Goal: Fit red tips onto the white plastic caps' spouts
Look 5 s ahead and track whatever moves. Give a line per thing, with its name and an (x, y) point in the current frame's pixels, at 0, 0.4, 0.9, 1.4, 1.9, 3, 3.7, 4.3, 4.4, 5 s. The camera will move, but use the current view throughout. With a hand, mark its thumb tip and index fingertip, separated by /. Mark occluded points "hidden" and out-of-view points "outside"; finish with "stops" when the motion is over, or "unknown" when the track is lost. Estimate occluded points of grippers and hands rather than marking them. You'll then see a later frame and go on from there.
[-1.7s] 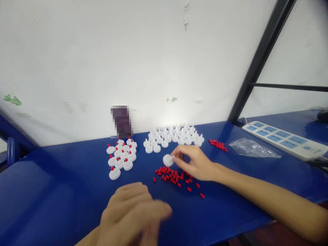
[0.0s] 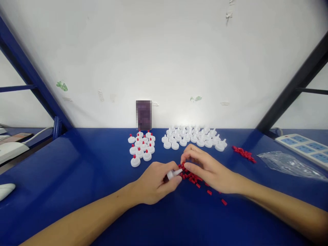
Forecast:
white spout cap: (172, 175) (174, 178) (174, 177) (174, 176) (174, 180) (177, 190) (179, 193) (179, 195) (179, 196) (181, 200)
small red tip: (182, 166) (186, 176) (187, 173) (185, 172) (185, 175) (187, 182) (186, 187) (187, 188) (187, 188) hidden
left hand: (180, 178)/(176, 181) (181, 183)/(179, 182) (181, 181)/(180, 179) (181, 181)/(182, 177) (184, 187)/(177, 182) (185, 200)/(180, 193) (187, 201)/(181, 200) (185, 203)/(183, 200) (185, 204)/(183, 200) (188, 204)/(185, 203)
right hand: (185, 163)/(183, 167) (189, 180)/(184, 177) (191, 177)/(182, 172) (190, 173)/(181, 169) (187, 178)/(184, 176) (191, 181)/(187, 179) (192, 185)/(190, 191) (190, 190)/(195, 198) (190, 190)/(196, 200) (192, 195)/(198, 205)

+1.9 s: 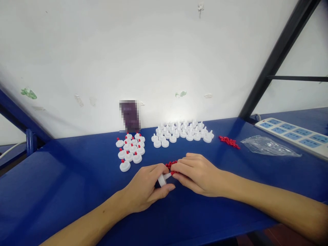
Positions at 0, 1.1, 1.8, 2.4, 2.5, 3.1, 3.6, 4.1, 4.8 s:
white spout cap: (163, 180) (166, 190) (168, 193) (169, 195) (169, 195) (170, 200) (168, 186) (167, 203) (156, 163)
small red tip: (173, 174) (175, 181) (176, 185) (176, 186) (176, 186) hidden hidden (182, 201) (163, 158)
left hand: (173, 185)/(166, 182) (174, 199)/(168, 193) (176, 200)/(171, 199) (174, 202)/(173, 198) (175, 202)/(173, 199) (177, 203)/(174, 203) (181, 195)/(174, 197) (179, 196)/(175, 218) (162, 167)/(161, 162)
right hand: (175, 176)/(173, 174) (178, 179)/(176, 177) (180, 182)/(179, 188) (178, 187)/(184, 195) (179, 188)/(185, 197) (179, 193)/(186, 202) (176, 185)/(188, 194) (180, 206)/(189, 201) (193, 135)/(191, 132)

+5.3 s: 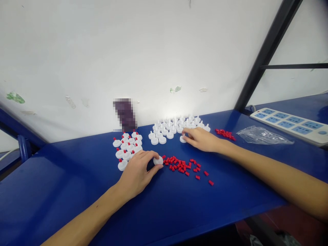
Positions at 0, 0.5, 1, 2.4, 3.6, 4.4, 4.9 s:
white spout cap: (158, 161) (151, 158) hidden (143, 154) stops
white spout cap: (183, 138) (184, 138) (182, 139) (161, 169) (161, 174) (161, 174) (163, 179)
small red tip: (164, 157) hidden hidden (141, 149) stops
left hand: (160, 164)/(159, 161) (156, 164)/(158, 166) (157, 165)/(158, 163) (165, 172)/(164, 167) (167, 177)/(162, 178) (167, 176)/(162, 179) (170, 183)/(166, 182)
right hand: (184, 137)/(184, 138) (184, 139)/(184, 140) (184, 140)/(182, 141) (181, 155)/(178, 155) (180, 160)/(184, 163) (177, 157)/(176, 158) (178, 174)/(167, 173)

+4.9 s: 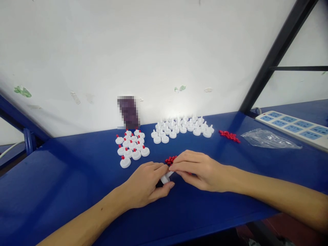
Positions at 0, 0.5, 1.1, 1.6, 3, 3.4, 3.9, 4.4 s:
small red tip: hidden hidden (174, 171) (175, 171) (178, 176) (177, 175) (175, 172) hidden
left hand: (172, 183)/(168, 181) (172, 182)/(168, 181) (171, 182)/(169, 180) (171, 180)/(169, 176) (176, 190)/(174, 187) (174, 187)/(174, 185) (174, 182)/(174, 182) (176, 183)/(173, 179)
right hand: (181, 173)/(170, 172) (177, 176)/(173, 174) (177, 174)/(172, 170) (176, 176)/(173, 172) (179, 181)/(175, 178) (177, 178)/(176, 181) (175, 176)/(180, 181) (176, 177)/(183, 182)

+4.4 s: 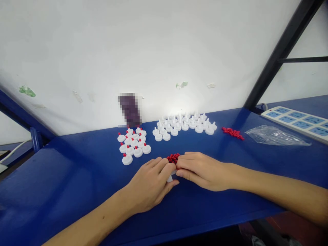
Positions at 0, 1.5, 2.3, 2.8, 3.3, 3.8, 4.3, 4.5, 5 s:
white spout cap: (170, 178) (152, 160) (137, 158) stops
white spout cap: hidden (200, 126) (180, 154) (172, 167) (169, 170) (171, 172) (171, 171) (167, 166) (163, 161)
small red tip: hidden (156, 158) (134, 154) stops
small red tip: hidden hidden hidden hidden hidden hidden (179, 154) (181, 148) (179, 149)
left hand: (177, 180)/(175, 176) (162, 158)/(161, 162) (174, 181)/(171, 185) (173, 175)/(174, 159) (171, 176)/(172, 170) (173, 178)/(173, 171) (172, 179)/(172, 171) (169, 173)/(168, 165) (165, 166)/(164, 160)
right hand: (177, 174)/(185, 179) (198, 127)/(198, 127) (182, 148)/(178, 149) (181, 170)/(173, 163) (182, 153)/(186, 149) (182, 156)/(177, 154) (182, 155)/(180, 157) (182, 150)/(181, 151) (182, 152)/(179, 151)

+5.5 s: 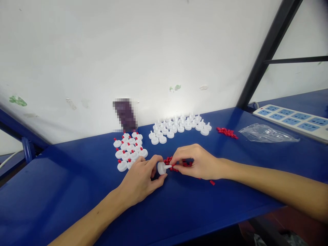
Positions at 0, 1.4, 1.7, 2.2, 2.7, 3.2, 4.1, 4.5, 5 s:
white spout cap: (162, 167) (163, 170) (163, 169) (162, 172) (162, 178) (163, 179) (165, 189) (168, 194) (169, 187)
small red tip: (172, 166) (173, 165) (173, 167) (174, 169) (173, 173) (173, 172) (174, 181) (175, 183) hidden
left hand: (164, 174)/(164, 165) (167, 178)/(164, 167) (165, 174)/(168, 165) (168, 176)/(164, 169) (173, 183)/(168, 175) (170, 183)/(167, 179) (173, 192)/(172, 190) (175, 195)/(175, 192) (176, 187)/(174, 183)
right hand: (176, 168)/(171, 168) (173, 169)/(172, 166) (174, 172)/(179, 173) (177, 172)/(173, 171) (176, 176)/(172, 174) (175, 175)/(172, 174) (178, 180)/(178, 182) (179, 187)/(183, 194) (175, 178)/(186, 187)

